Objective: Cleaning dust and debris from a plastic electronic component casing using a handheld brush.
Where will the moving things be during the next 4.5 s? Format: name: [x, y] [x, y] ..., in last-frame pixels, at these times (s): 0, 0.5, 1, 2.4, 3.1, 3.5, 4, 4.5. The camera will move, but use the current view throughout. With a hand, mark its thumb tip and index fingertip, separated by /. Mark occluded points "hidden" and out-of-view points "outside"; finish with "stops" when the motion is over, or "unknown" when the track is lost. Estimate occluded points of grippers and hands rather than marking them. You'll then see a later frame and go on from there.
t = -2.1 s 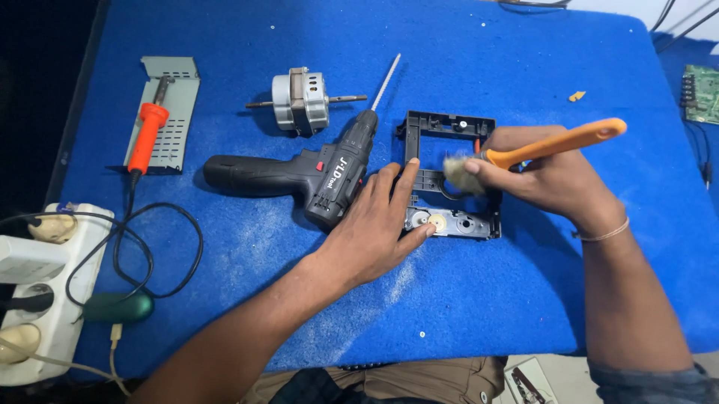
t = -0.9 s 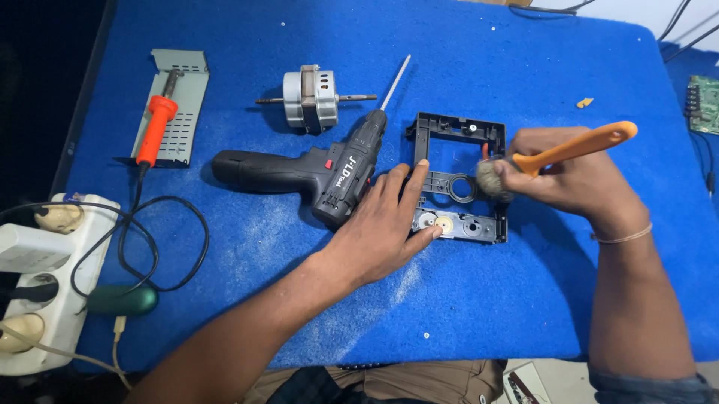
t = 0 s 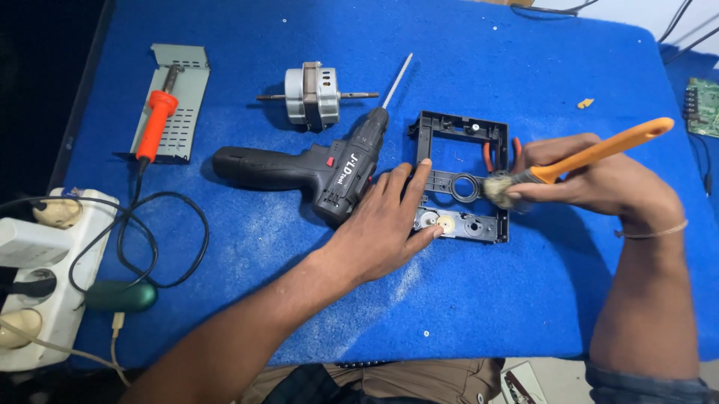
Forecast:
orange-handled brush: [571, 164] [551, 156] [579, 132] [561, 145] [549, 149] [547, 167] [516, 168] [497, 163]
right hand: [510, 195]/[533, 198] [490, 189]/[494, 185] [511, 148]/[545, 164] [507, 161]/[536, 173] [487, 161]/[537, 169] [478, 193]/[490, 199] [452, 177]/[470, 180] [446, 193]/[453, 180]

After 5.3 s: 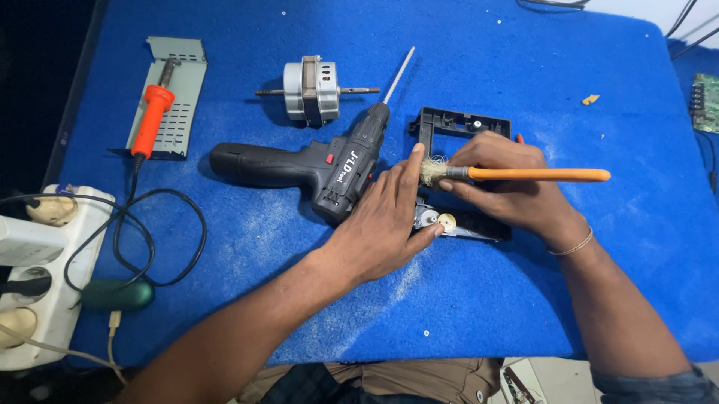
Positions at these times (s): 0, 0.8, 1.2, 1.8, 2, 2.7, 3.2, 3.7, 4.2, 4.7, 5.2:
orange-handled brush: [508, 174] [519, 171] [510, 169] [508, 174] [517, 159] [514, 175] [520, 158] [520, 157] [531, 150] [511, 157] [520, 154]
right hand: [441, 184]/[450, 175] [452, 171]/[459, 158] [447, 181]/[447, 171] [447, 181]/[445, 171] [452, 180]/[454, 165] [463, 178]/[451, 170] [451, 182]/[451, 169] [454, 176]/[457, 171] [460, 167]/[468, 146] [445, 177]/[450, 163] [456, 164]/[456, 164]

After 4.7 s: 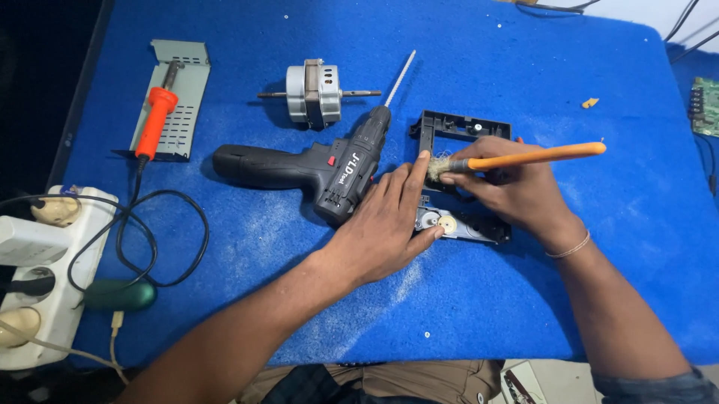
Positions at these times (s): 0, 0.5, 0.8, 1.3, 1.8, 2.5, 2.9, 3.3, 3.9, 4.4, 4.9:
orange-handled brush: [511, 159] [520, 156] [529, 156] [515, 157] [506, 169] [519, 164] [488, 193] [441, 146] [417, 120] [401, 155] [414, 144]
black plastic drive casing with gears: [464, 178] [464, 178] [464, 178] [464, 178] [464, 178] [464, 178] [464, 178] [464, 178] [454, 203] [450, 224] [446, 223]
black cordless drill: [326, 168] [326, 168] [326, 168] [326, 168] [326, 168] [326, 168] [326, 168] [326, 168] [319, 157] stops
left hand: [443, 229]/[425, 156] [443, 228]/[426, 158] [444, 229]/[427, 158] [445, 230]/[423, 152] [445, 230]/[422, 149] [449, 229]/[420, 145] [471, 244]/[465, 178] [431, 197]/[424, 175] [408, 166]/[398, 153] [433, 182]/[428, 160] [409, 176]/[399, 175]
right hand: [446, 179]/[451, 166] [457, 167]/[457, 167] [473, 152]/[473, 150] [460, 167]/[458, 153] [447, 180]/[449, 165] [467, 179]/[464, 165] [468, 223]/[448, 215] [496, 141]/[490, 153] [473, 141]/[466, 137] [445, 159]/[442, 153] [446, 159]/[449, 156]

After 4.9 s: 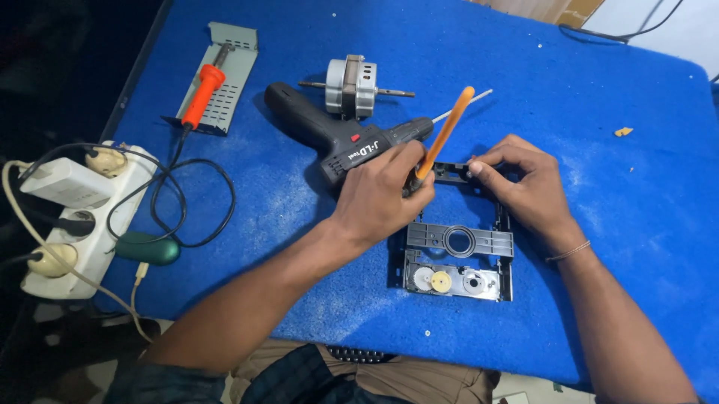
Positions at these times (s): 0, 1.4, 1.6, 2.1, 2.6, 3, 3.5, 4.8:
orange-handled brush: [438, 144] [366, 108] [373, 134] [421, 182] [430, 152] [431, 159] [434, 164] [447, 182]
left hand: [429, 175]/[419, 172] [396, 140]/[399, 130] [413, 144]/[413, 128] [442, 177]/[447, 166] [447, 167]/[443, 160] [436, 172]/[438, 161] [439, 165]/[444, 160] [463, 179]/[474, 168]

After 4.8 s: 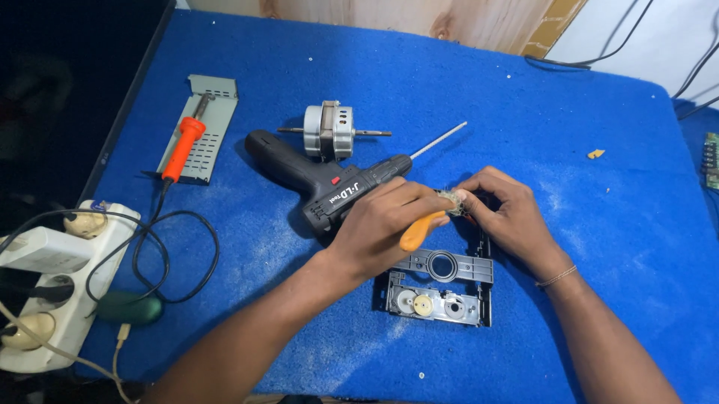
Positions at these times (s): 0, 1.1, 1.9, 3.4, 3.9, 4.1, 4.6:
orange-handled brush: [428, 221] [371, 191] [360, 182] [398, 206] [415, 220] [409, 215] [389, 200]
left hand: [444, 217]/[453, 206] [412, 175]/[421, 179] [398, 165]/[409, 169] [431, 202]/[435, 175] [430, 216]/[438, 200] [428, 210]/[437, 188] [419, 187]/[429, 170]

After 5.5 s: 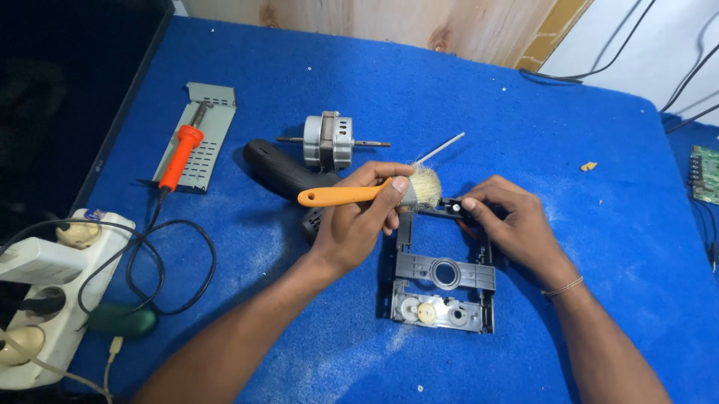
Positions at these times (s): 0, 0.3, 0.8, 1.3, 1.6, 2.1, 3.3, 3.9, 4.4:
orange-handled brush: [368, 193] [364, 193] [368, 210] [382, 228] [396, 237] [402, 239] [383, 225] [417, 227] [514, 192]
black plastic drive casing with gears: [445, 265] [449, 249] stops
left hand: [400, 180]/[411, 172] [407, 182]/[412, 175] [411, 200]/[417, 187] [418, 217]/[404, 232] [429, 228]/[415, 240] [428, 227]/[412, 245] [422, 211]/[427, 204] [453, 260]/[442, 199] [447, 263]/[446, 240]
right hand: [461, 201]/[457, 203] [475, 190]/[473, 194] [483, 184]/[478, 178] [439, 228]/[437, 231] [444, 227]/[453, 246] [445, 223]/[461, 247] [471, 209]/[462, 193] [439, 249]/[438, 223] [489, 227]/[484, 206]

